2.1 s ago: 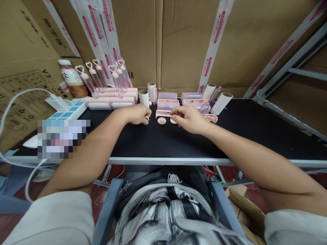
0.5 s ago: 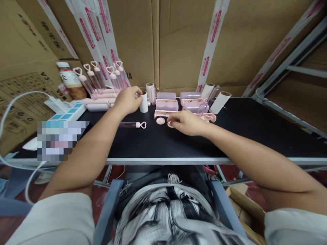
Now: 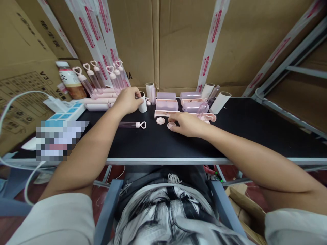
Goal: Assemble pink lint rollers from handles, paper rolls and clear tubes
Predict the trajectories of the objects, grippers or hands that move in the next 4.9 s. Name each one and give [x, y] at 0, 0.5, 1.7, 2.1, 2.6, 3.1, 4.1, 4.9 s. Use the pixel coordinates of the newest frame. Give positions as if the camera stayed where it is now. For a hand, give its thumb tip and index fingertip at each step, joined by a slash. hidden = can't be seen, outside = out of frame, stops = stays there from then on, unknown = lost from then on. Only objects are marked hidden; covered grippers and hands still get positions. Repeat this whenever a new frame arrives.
white paper roll: [142, 103] [159, 111] [169, 122] [168, 125] [167, 125] [167, 123] [155, 99] [154, 94]
round pink end cap: [172, 126] [171, 113] [170, 107] [169, 109] [169, 111] [171, 110] hidden hidden
round pink end cap: [160, 120] hidden hidden hidden hidden hidden [163, 122] [167, 127]
left hand: [142, 101]/[139, 99] [159, 101]/[154, 88] [173, 119]/[169, 107] [173, 121]/[168, 106] [174, 123]/[168, 106] [172, 123]/[168, 101] [151, 81]/[144, 86] [146, 77]/[142, 84]
right hand: [171, 126]/[169, 125] [172, 115]/[164, 108] [172, 111]/[170, 108] [175, 111]/[166, 110] [176, 113]/[168, 114] [174, 121]/[174, 99] [164, 126]/[161, 119] [166, 129]/[164, 127]

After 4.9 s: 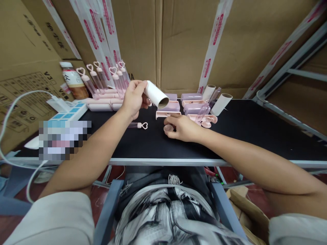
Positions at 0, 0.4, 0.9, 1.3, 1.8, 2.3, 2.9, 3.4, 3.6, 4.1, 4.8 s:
white paper roll: [156, 95] [158, 94] [167, 97] [173, 100] [174, 117] [173, 112] [170, 110] [155, 90] [153, 88] [159, 95] [165, 100]
round pink end cap: [168, 128] [172, 119] [180, 105] [188, 99] [180, 106] [178, 101] [176, 101] [158, 78] [155, 74] [162, 84] [169, 87]
pink roller frame: [167, 114] [167, 114] [167, 114] [167, 114] [167, 114] [167, 114] [167, 114] [167, 114] [168, 115] [165, 119] [168, 125]
left hand: [149, 78]/[144, 85] [150, 81]/[146, 82] [158, 85]/[155, 90] [163, 94]/[167, 97] [181, 135]/[174, 128] [177, 131]/[173, 125] [172, 126]/[167, 122] [163, 105]/[156, 104] [165, 101]/[156, 102] [171, 108]/[160, 108] [170, 96]/[159, 114]
right hand: [168, 130]/[166, 128] [171, 121]/[169, 119] [175, 114]/[182, 114] [183, 109]/[188, 105] [179, 116]/[180, 107] [175, 117]/[180, 102] [179, 113]/[175, 100] [183, 118]/[181, 117] [181, 122]/[181, 121] [174, 127]/[173, 125] [180, 112]/[175, 108]

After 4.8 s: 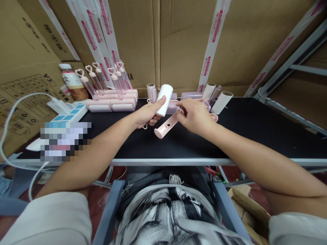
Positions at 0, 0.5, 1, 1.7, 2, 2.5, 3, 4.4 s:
white paper roll: [164, 100] [167, 101] [168, 103] [172, 111] [171, 112] [172, 112] [169, 120] [168, 122]
round pink end cap: [168, 86] [172, 86] [173, 88] [179, 96] hidden hidden hidden hidden
pink roller frame: [168, 125] [173, 124] [174, 121] [179, 123] [180, 123] [179, 123] [171, 129] [184, 121]
left hand: [169, 95]/[159, 114] [171, 94]/[164, 114] [174, 99]/[167, 115] [178, 109]/[165, 127] [178, 110]/[165, 129] [178, 111]/[165, 129] [182, 119]/[176, 104] [177, 109]/[173, 105]
right hand: [180, 112]/[175, 107] [181, 105]/[183, 107] [181, 101]/[185, 103] [184, 99]/[184, 95] [184, 100]/[178, 100] [184, 100]/[177, 100] [181, 106]/[176, 110] [178, 109]/[169, 102]

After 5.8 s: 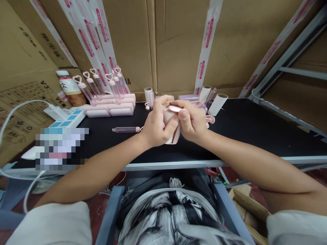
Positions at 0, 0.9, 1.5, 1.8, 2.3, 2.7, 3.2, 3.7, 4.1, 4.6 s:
white paper roll: [169, 127] [157, 110] [134, 98] [129, 95] [136, 102] [138, 104] [139, 107] [139, 107] [141, 109] [143, 110]
pink roller frame: [176, 129] [166, 109] [143, 97] [139, 95] [145, 104] [147, 107] [147, 110] [147, 111] [149, 111] [151, 112]
clear handle with heart loop: [127, 129] [127, 129] [133, 125] [144, 125] [164, 111] [163, 114] [162, 117] stops
left hand: [180, 118]/[172, 101] [155, 93]/[157, 93] [140, 81]/[142, 83] [138, 80]/[137, 82] [148, 92]/[145, 88] [150, 97]/[147, 91] [155, 111]/[148, 94] [154, 113]/[148, 94] [155, 114]/[149, 96] [158, 112]/[151, 97]
right hand: [181, 113]/[168, 107] [181, 109]/[172, 98] [130, 138]/[128, 129] [154, 127]/[150, 126] [170, 115]/[162, 112] [168, 115]/[163, 117] [166, 118]/[161, 119] [165, 119]/[161, 117] [165, 119]/[162, 118] [165, 119]/[163, 120]

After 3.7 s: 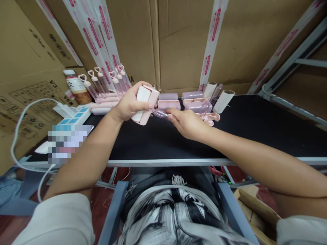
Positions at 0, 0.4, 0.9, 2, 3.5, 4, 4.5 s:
white paper roll: [141, 104] [144, 106] [146, 107] [155, 79] [152, 80] [176, 87] [260, 44]
pink roller frame: [150, 108] [152, 108] [154, 109] [166, 82] [161, 80] [187, 85] [266, 35]
clear handle with heart loop: [163, 114] [164, 115] [164, 114] [174, 99] [182, 83] [235, 59] outside
translucent purple roller cover: [169, 105] [169, 105] [169, 105] [162, 105] [151, 80] [172, 88] [261, 49]
left hand: [156, 110]/[151, 91] [158, 111]/[151, 93] [161, 109]/[154, 94] [158, 111]/[157, 98] [146, 80]/[151, 86] [145, 84]/[175, 97] [164, 98]/[173, 100]
right hand: [168, 116]/[164, 114] [167, 116]/[165, 115] [168, 117]/[165, 117] [174, 103]/[173, 102] [190, 94]/[187, 78] [210, 82]/[204, 64] [306, 11]/[314, 7]

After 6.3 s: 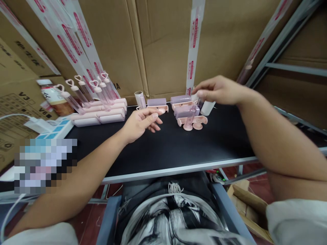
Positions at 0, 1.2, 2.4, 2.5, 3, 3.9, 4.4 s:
clear purple handle tube: [192, 114] [164, 128] [162, 126] [162, 127] [162, 129] [161, 129] [151, 107]
pink heart loop cap: [197, 122] [198, 121] [176, 123] [176, 123] [174, 128] [173, 129] [170, 121]
left hand: [162, 115]/[161, 116] [167, 134]/[165, 128] [168, 131]/[164, 127] [168, 132]/[164, 128] [167, 134]/[164, 129] [167, 134]/[164, 129] [149, 102]/[149, 102]
right hand: [196, 92]/[195, 94] [200, 123]/[203, 122] [176, 125]/[181, 124] [175, 127]/[177, 125] [173, 131]/[174, 133] [170, 132]/[175, 135] [170, 127]/[173, 124]

